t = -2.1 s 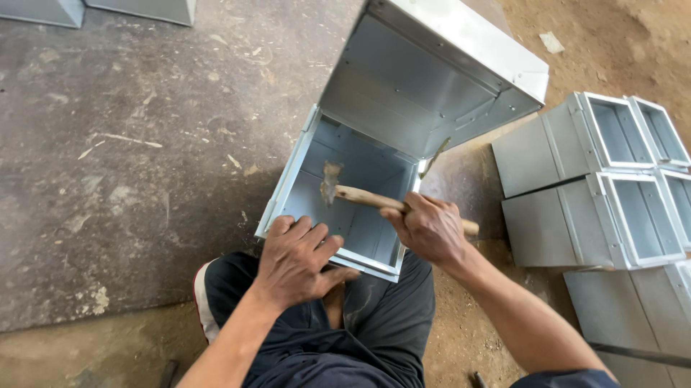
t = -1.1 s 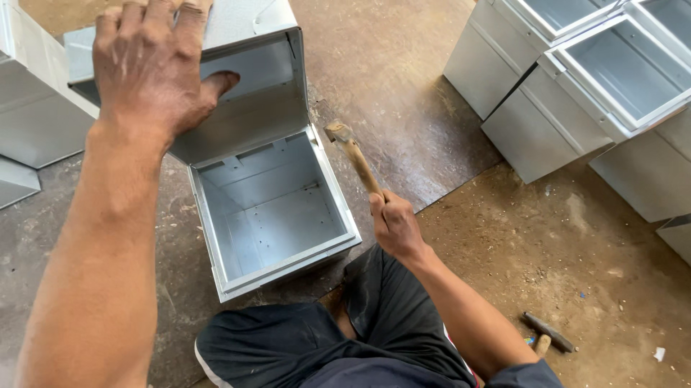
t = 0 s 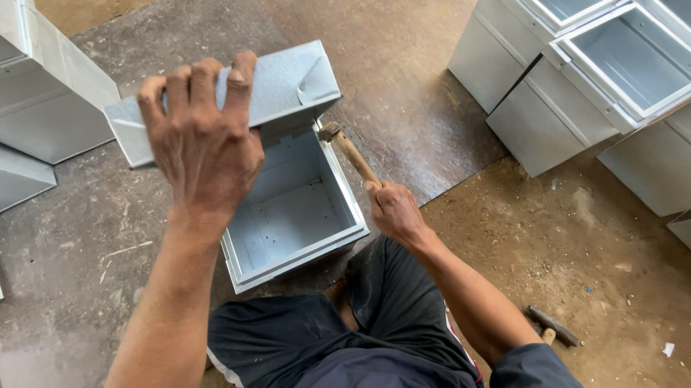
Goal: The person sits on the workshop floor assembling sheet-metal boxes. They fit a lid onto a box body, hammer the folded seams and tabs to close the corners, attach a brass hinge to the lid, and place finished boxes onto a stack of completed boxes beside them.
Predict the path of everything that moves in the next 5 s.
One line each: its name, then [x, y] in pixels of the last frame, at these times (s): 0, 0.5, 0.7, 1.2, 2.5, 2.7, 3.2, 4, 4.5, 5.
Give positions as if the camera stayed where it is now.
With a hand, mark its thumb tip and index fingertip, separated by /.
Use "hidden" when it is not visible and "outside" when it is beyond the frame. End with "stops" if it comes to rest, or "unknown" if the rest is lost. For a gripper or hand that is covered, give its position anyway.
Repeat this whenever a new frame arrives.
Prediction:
sheet-metal box with hinged lid and brass handle: [275, 183] [279, 191] [281, 195] [257, 166] [237, 152] [231, 152] [234, 155] [245, 148] stops
hammer with light wooden handle: [360, 165] [378, 158] [435, 195] [476, 273] [491, 273] [466, 232] [412, 144] [298, 206] [262, 232] [272, 34]
left hand: [225, 107]/[241, 62] [231, 137]/[256, 105] [288, 197]/[303, 183] [206, 91]/[212, 45] [178, 159]/[162, 155] [168, 153]/[124, 138] [164, 156]/[151, 158] [168, 151]/[151, 156] [163, 150]/[146, 156] [162, 147]/[156, 144]
right hand: [369, 185]/[382, 206] [388, 185]/[390, 211] [436, 214]/[433, 237] [474, 291]/[484, 300] [483, 292]/[493, 304] [448, 266]/[453, 279] [391, 188]/[387, 212] [326, 232]/[338, 243] [291, 246]/[310, 254] [293, 35]/[308, 57]

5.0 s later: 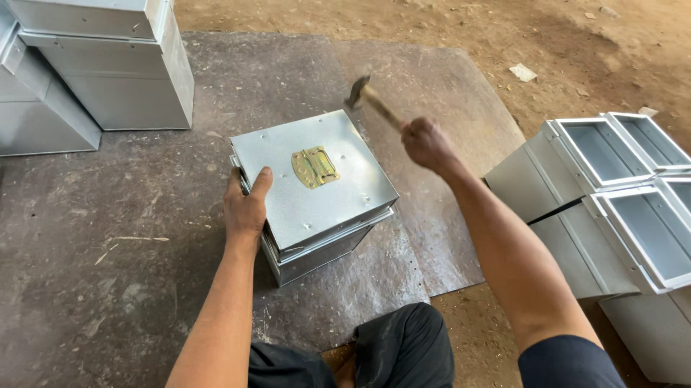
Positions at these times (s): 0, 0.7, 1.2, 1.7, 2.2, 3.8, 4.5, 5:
sheet-metal box with hinged lid and brass handle: [315, 194] [319, 193] [313, 193] [317, 186] [320, 236] [320, 236] [308, 194] [298, 187]
hammer with light wooden handle: [385, 113] [315, 124] [269, 134] [367, 207] [408, 358] [394, 366] [448, 329] [462, 214]
steel chisel with wide blade: hidden hidden hidden hidden outside hidden [423, 200] [406, 200]
left hand: [267, 172]/[252, 164] [268, 171]/[255, 165] [267, 169]/[253, 166] [267, 172]/[254, 167] [178, 296]/[178, 299] [241, 318]/[229, 319] [413, 192]/[404, 183] [396, 193]/[388, 183]
right hand: [404, 122]/[405, 141] [344, 139]/[344, 148] [305, 150]/[310, 161] [362, 245]/[376, 262] [416, 382]/[433, 379] [393, 387]/[406, 386] [451, 374]/[450, 386] [479, 250]/[486, 285]

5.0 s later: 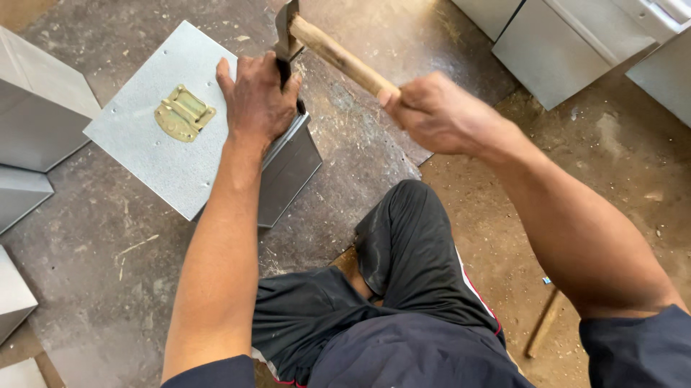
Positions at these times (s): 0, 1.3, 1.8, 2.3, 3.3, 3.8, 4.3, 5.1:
sheet-metal box with hinged lid and brass handle: [205, 129] [199, 130] [190, 133] [189, 144] [200, 144] [198, 144] [191, 134] [208, 160]
hammer with light wooden handle: [345, 65] [358, 122] [388, 129] [326, 178] [288, 183] [244, 227] [362, 147] [416, 172]
steel chisel with wide blade: [289, 84] [293, 110] [255, 141] [193, 192] [149, 225] [156, 240] [161, 252] [232, 177]
left hand: [296, 78]/[283, 70] [298, 116]/[293, 100] [266, 142]/[263, 133] [231, 186]/[223, 175] [202, 210]/[194, 199] [189, 219]/[190, 200] [190, 204]/[189, 222] [266, 162]/[266, 150]
right hand: [385, 99]/[414, 135] [387, 168]/[404, 196] [402, 196]/[408, 223] [358, 244]/[359, 254] [326, 219]/[343, 226] [292, 247]/[314, 244] [372, 178]/[373, 175] [427, 190]/[428, 218]

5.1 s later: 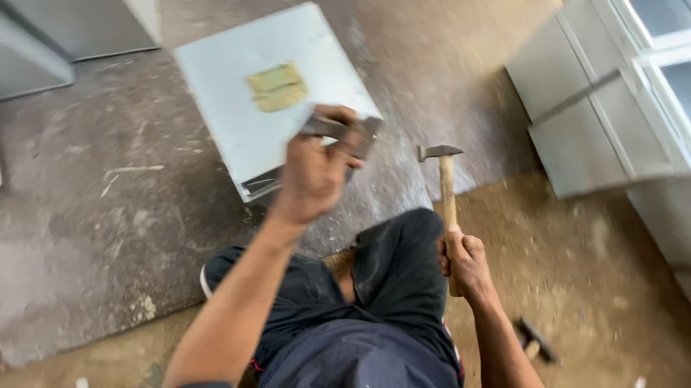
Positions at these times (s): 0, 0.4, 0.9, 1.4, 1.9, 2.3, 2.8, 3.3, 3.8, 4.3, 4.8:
sheet-metal box with hinged lid and brass handle: [281, 113] [287, 109] [294, 108] [301, 105] [307, 106] [298, 105] [285, 108] [281, 109] stops
hammer with light wooden handle: [448, 205] [430, 206] [457, 219] [463, 228] [495, 227] [429, 179] [416, 178] [393, 189] [371, 205] [347, 214] [354, 194]
steel chisel with wide blade: [340, 130] [377, 144] [378, 155] [378, 128] [387, 130] [380, 128] [338, 132] [303, 146] [277, 150] [254, 161] [243, 170]
left hand: [354, 134]/[354, 124] [378, 149]/[384, 134] [376, 153]/[379, 140] [387, 135]/[381, 114] [393, 141]/[385, 118] [382, 132]/[375, 111] [342, 146]/[340, 125] [310, 160]/[309, 142] [288, 166]/[288, 136] [267, 171]/[269, 153] [258, 177]/[252, 165]
right hand: [453, 225]/[442, 250] [437, 243]/[433, 263] [462, 255]/[440, 270] [463, 271]/[441, 288] [488, 254]/[461, 269] [440, 226]/[438, 242] [434, 236]/[425, 254] [418, 255]/[412, 269] [392, 256]/[393, 266] [372, 258]/[376, 266] [369, 232]/[374, 249]

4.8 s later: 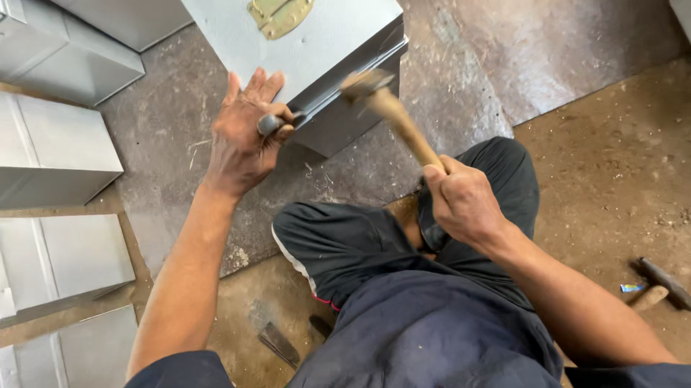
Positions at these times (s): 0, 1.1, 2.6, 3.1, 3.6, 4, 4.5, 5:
sheet-metal box with hinged lid and brass handle: [302, 48] [308, 20] [296, 34] [293, 37] [304, 63] [314, 48] [307, 43] [301, 24]
hammer with light wooden handle: [403, 129] [513, 161] [637, 11] hidden [343, 85] [254, 107] [235, 111] [552, 131]
steel chisel with wide blade: [278, 123] [376, 130] [379, 44] [328, 66] [280, 85] [255, 90] [236, 114] [212, 205]
left hand: [294, 128]/[285, 116] [367, 118]/[377, 115] [389, 54]/[379, 38] [342, 75]/[337, 58] [298, 95]/[289, 78] [274, 98]/[260, 79] [261, 102]/[248, 70] [221, 205]/[217, 202]
right hand: [424, 171]/[433, 189] [487, 189]/[488, 213] [529, 150]/[520, 177] [495, 140]/[490, 158] [421, 155]/[431, 163] [388, 148]/[402, 152] [331, 152]/[367, 163] [558, 177]/[569, 197]

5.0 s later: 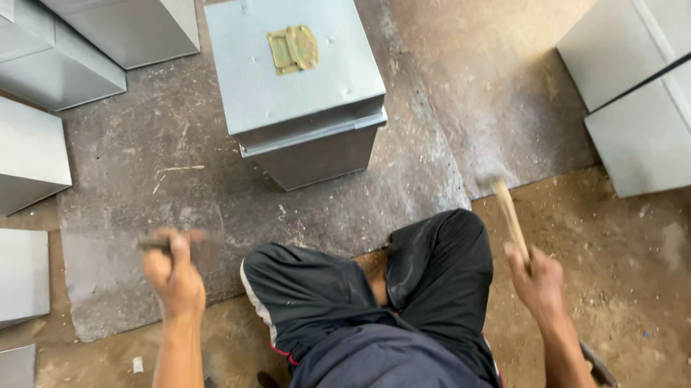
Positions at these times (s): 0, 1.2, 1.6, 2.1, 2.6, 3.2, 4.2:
sheet-metal box with hinged lid and brass handle: [300, 86] [312, 104] [330, 127] [331, 128] [320, 104] [337, 125] [177, 161]
hammer with light wooden handle: [512, 221] [526, 310] [526, 310] [526, 310] [526, 310] [526, 310] hidden
left hand: [183, 243]/[179, 239] [273, 209]/[256, 183] [261, 192]/[256, 156] [274, 198]/[260, 165] [194, 33]/[206, 76] [279, 170]/[263, 163] [95, 192]/[56, 198]
right hand: [508, 254]/[516, 273] [350, 179]/[373, 157] [419, 180]/[425, 150] [400, 175]/[420, 133] [407, 15]/[434, 57] [419, 149]/[412, 160] [329, 178]/[325, 157]

